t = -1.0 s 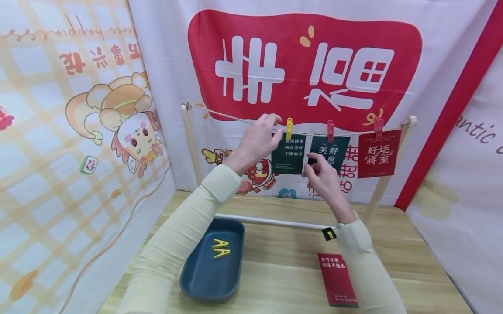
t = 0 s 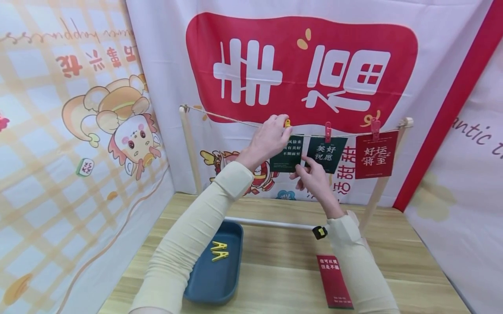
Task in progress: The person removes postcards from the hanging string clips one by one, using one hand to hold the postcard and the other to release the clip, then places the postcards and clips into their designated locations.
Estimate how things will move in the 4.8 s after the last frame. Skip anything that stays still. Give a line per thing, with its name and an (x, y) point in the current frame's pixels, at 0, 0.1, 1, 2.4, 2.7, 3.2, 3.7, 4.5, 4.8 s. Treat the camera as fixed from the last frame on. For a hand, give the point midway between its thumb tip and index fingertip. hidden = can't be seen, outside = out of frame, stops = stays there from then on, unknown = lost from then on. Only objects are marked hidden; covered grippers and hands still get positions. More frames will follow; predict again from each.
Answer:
green postcard with three lines of text: (286, 155) (286, 155) (284, 157) (283, 159) (282, 160) (282, 163) (286, 168) (289, 178) (293, 182)
yellow clothespin: (288, 126) (287, 126) (288, 124) (289, 126) (288, 125) (286, 123) (286, 126) (281, 132) (281, 135)
left hand: (287, 126) (287, 127) (289, 127) (291, 121) (290, 117) (287, 116) (285, 119) (277, 131) (276, 135)
right hand: (294, 159) (293, 160) (289, 168) (288, 170) (287, 170) (287, 173) (290, 179) (295, 190) (298, 193)

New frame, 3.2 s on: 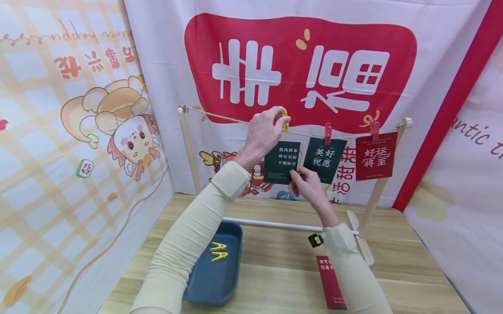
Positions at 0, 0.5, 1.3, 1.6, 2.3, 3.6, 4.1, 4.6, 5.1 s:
green postcard with three lines of text: (281, 163) (285, 168) (288, 179) (292, 182) (300, 200) (312, 245) (320, 259) (327, 268) (336, 275)
yellow clothespin: (285, 123) (285, 126) (280, 132) (280, 135) (264, 153) (232, 192) (231, 216) (229, 234) (229, 244)
left hand: (286, 116) (284, 120) (276, 132) (275, 136) (257, 156) (227, 193) (228, 215) (226, 234) (226, 244)
right hand: (286, 173) (289, 179) (294, 190) (297, 194) (306, 209) (317, 251) (327, 265) (335, 274) (345, 281)

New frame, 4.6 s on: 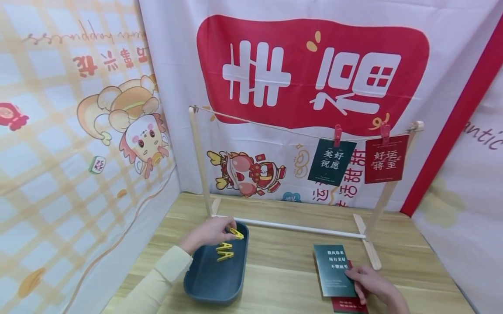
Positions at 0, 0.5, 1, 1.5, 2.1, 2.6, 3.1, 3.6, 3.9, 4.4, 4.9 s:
green postcard with three lines of text: (334, 270) (343, 278) (344, 280) (345, 282) stops
yellow clothespin: (236, 234) (236, 243) (230, 256) (229, 259) (225, 264) stops
left hand: (233, 234) (232, 244) (226, 255) (221, 259) (217, 265) (218, 266) (221, 249) (222, 235) (229, 225) (243, 209) (260, 195)
right hand: (341, 277) (352, 285) (353, 286) (353, 289) (355, 287) (353, 286) (352, 266) (346, 243) (347, 232) (344, 217) (340, 203)

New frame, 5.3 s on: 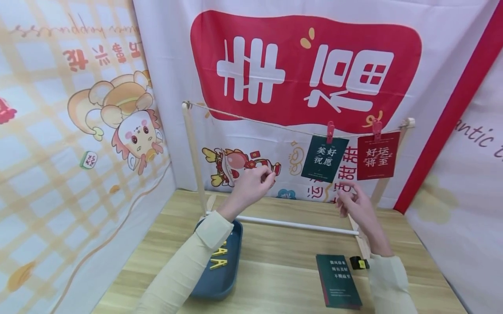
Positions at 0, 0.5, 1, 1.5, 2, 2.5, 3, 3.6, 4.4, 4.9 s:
red clothespin: (330, 133) (330, 133) (330, 133) (330, 133) (331, 129) (332, 126) (331, 125) (330, 126) (331, 123) (329, 119)
left hand: (270, 177) (287, 165) (301, 146) (318, 131) (329, 131) (333, 126) (332, 128) (334, 129) (335, 124) (336, 117)
right hand: (335, 185) (333, 180) (331, 171) (329, 169) (325, 172) (324, 174) (324, 175) (322, 175) (324, 178) (324, 180)

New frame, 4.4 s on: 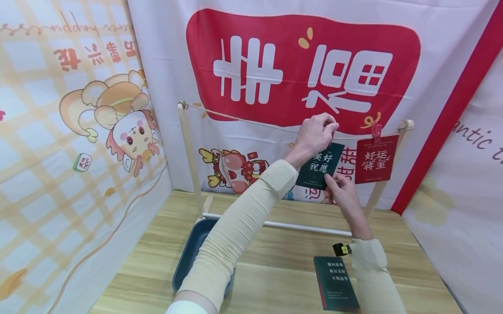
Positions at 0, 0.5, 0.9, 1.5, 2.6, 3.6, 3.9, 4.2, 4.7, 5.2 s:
green postcard with four large characters: (320, 166) (318, 168) (317, 174) (316, 184) (313, 221) (322, 249) (328, 253) (331, 261) (335, 273) (336, 275)
red clothespin: (329, 125) (327, 120) (326, 120) (325, 111) (290, 152) (247, 197) (241, 209) (232, 219) (224, 246) (221, 264)
left hand: (333, 125) (334, 119) (334, 119) (329, 111) (286, 154) (241, 196) (234, 209) (226, 219) (220, 246) (217, 264)
right hand: (322, 180) (322, 182) (322, 188) (322, 198) (320, 233) (329, 260) (334, 265) (337, 273) (341, 283) (342, 285)

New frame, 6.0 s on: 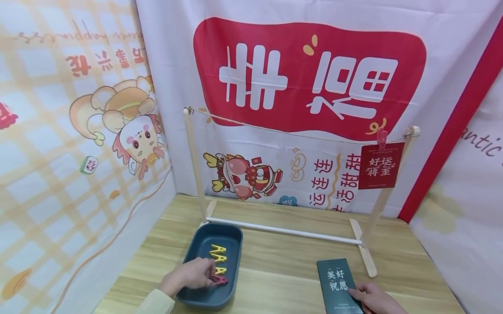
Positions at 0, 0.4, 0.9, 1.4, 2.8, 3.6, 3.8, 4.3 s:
left hand: (209, 280) (204, 278) (206, 273) (219, 257) (252, 210) (293, 184) (301, 175) (327, 148)
right hand: (348, 296) (347, 295) (347, 298) (346, 293) (379, 214) (388, 186) (389, 183) (393, 177)

